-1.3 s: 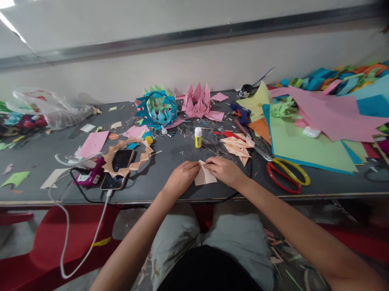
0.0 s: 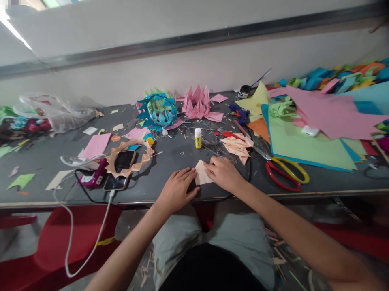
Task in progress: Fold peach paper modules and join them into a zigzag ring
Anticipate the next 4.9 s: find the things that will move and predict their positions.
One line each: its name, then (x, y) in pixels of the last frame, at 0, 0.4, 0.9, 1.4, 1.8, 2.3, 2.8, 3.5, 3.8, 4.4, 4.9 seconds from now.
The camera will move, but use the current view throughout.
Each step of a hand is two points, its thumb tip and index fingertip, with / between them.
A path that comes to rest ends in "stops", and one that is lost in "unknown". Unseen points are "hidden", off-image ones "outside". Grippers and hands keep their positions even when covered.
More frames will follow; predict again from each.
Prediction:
left hand: (199, 187)/(200, 173) (206, 175)/(201, 169) (200, 170)/(200, 164) (202, 168)/(198, 169) (201, 169)/(198, 171) (195, 168)/(195, 171) (200, 174)/(201, 172) (199, 175)/(200, 174) (200, 175)/(201, 175) (201, 182)/(202, 171) (195, 187)/(197, 178)
right hand: (206, 170)/(204, 165) (209, 169)/(210, 165) (208, 168)/(208, 163) (211, 170)/(213, 161) (205, 162)/(207, 169) (203, 165)/(202, 167) (205, 171)/(202, 172) (205, 171)/(202, 173) (206, 172)/(203, 174) (209, 172)/(208, 175) (202, 171)/(196, 166)

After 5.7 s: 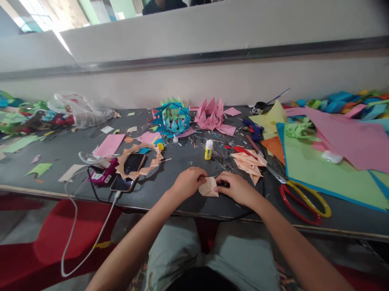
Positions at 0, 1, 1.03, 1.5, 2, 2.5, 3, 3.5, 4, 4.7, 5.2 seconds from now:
small folded peach paper: (209, 187) (205, 187) (205, 187) (205, 187) (205, 187) (206, 185) (208, 180) stops
left hand: (204, 179)/(207, 178) (197, 183)/(201, 184) (197, 183)/(201, 184) (196, 185)/(199, 186) (194, 188)/(197, 188) (197, 194)/(197, 188) (204, 189)/(202, 189) (200, 184)/(203, 186) (200, 186)/(204, 187) (203, 194)/(205, 185) (203, 182)/(205, 175)
right hand: (216, 187)/(215, 186) (206, 181)/(203, 180) (206, 181)/(204, 181) (207, 183)/(202, 184) (207, 183)/(202, 184) (210, 175)/(210, 183) (211, 194)/(210, 184) (207, 183)/(206, 188) (207, 181)/(207, 184) (212, 182)/(210, 181) (212, 179)/(206, 178)

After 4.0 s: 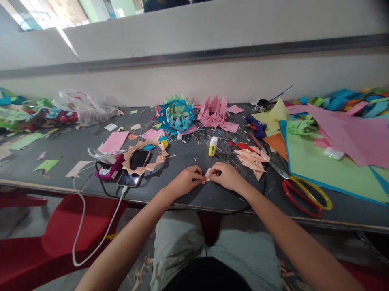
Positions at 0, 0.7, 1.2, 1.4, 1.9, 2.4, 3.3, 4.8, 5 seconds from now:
small folded peach paper: (207, 175) (212, 175) (210, 175) (208, 174) (207, 182) stops
left hand: (205, 181)/(209, 182) (207, 188)/(209, 180) (207, 177)/(209, 170) (206, 175)/(209, 163) (206, 177)/(203, 172) (205, 177)/(206, 179) (198, 183)/(200, 183) (205, 185)/(206, 185) (203, 184)/(205, 183)
right hand: (211, 176)/(211, 179) (216, 177)/(214, 177) (216, 175)/(210, 173) (214, 172)/(211, 167) (209, 174)/(208, 169) (208, 175)/(202, 173) (208, 179)/(204, 183) (208, 187)/(205, 188) (209, 184)/(207, 187)

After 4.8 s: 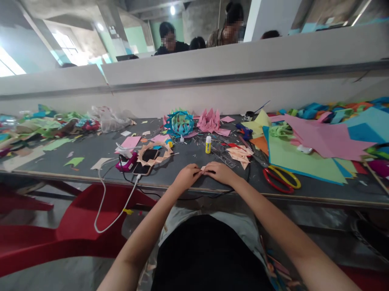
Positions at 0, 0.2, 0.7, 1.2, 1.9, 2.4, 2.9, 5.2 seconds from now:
small folded peach paper: (202, 171) (203, 171) (205, 169) (206, 168) (207, 169) (208, 168) (211, 174) hidden
peach zigzag paper ring: (154, 154) (154, 154) (154, 154) (154, 154) (154, 154) (154, 154) (154, 154) (189, 154)
blue hot glue gun: (244, 131) (244, 131) (244, 131) (244, 131) (244, 131) (244, 131) (244, 131) (274, 112)
left hand: (202, 173)/(203, 174) (201, 173)/(203, 173) (203, 173)/(205, 171) (204, 173)/(205, 172) (205, 176)/(203, 179) (207, 170)/(208, 168) (200, 167)/(203, 166) (181, 144)/(178, 141)
right hand: (204, 174)/(202, 176) (205, 172)/(203, 175) (206, 169)/(206, 172) (207, 169)/(209, 171) (208, 170)/(208, 169) (207, 171)/(208, 165) (213, 174)/(214, 173) (266, 123)/(270, 123)

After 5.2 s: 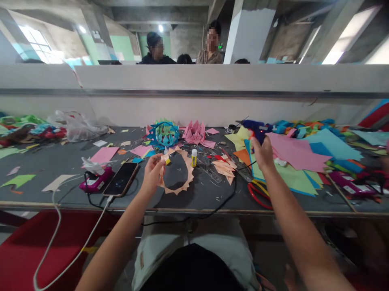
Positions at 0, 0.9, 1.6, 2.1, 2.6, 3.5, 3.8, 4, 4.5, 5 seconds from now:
peach zigzag paper ring: (175, 171) (182, 174) (174, 191) (190, 193) (211, 182) (186, 185) (194, 184) (197, 189) (200, 184) (192, 187)
blue hot glue gun: (257, 129) (215, 165) (243, 151) (249, 156) stops
left hand: (165, 160)/(163, 156) (178, 167)/(177, 162) (162, 179)/(162, 177) (176, 180)/(178, 184) (194, 173)/(193, 176) (192, 174)/(190, 173) (194, 175)/(191, 174) (196, 175)/(192, 174) (195, 174)/(192, 173) (194, 175)/(193, 176)
right hand: (250, 139)/(253, 138) (213, 174)/(219, 164) (235, 152)/(236, 151) (200, 164)/(194, 165) unknown

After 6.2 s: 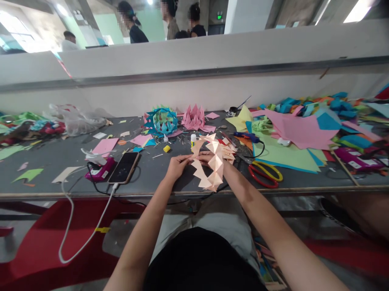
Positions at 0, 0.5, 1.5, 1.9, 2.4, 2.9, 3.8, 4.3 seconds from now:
peach zigzag paper ring: (208, 162) (210, 153) (213, 156) (210, 140) (214, 146) (201, 163) (207, 138) (200, 132)
left hand: (192, 158)/(194, 156) (190, 156)/(191, 158) (195, 160)/(196, 163) (191, 157)/(192, 150) (191, 158)/(191, 150) (189, 156)/(187, 155) (192, 157)/(192, 156) (191, 157)/(191, 156)

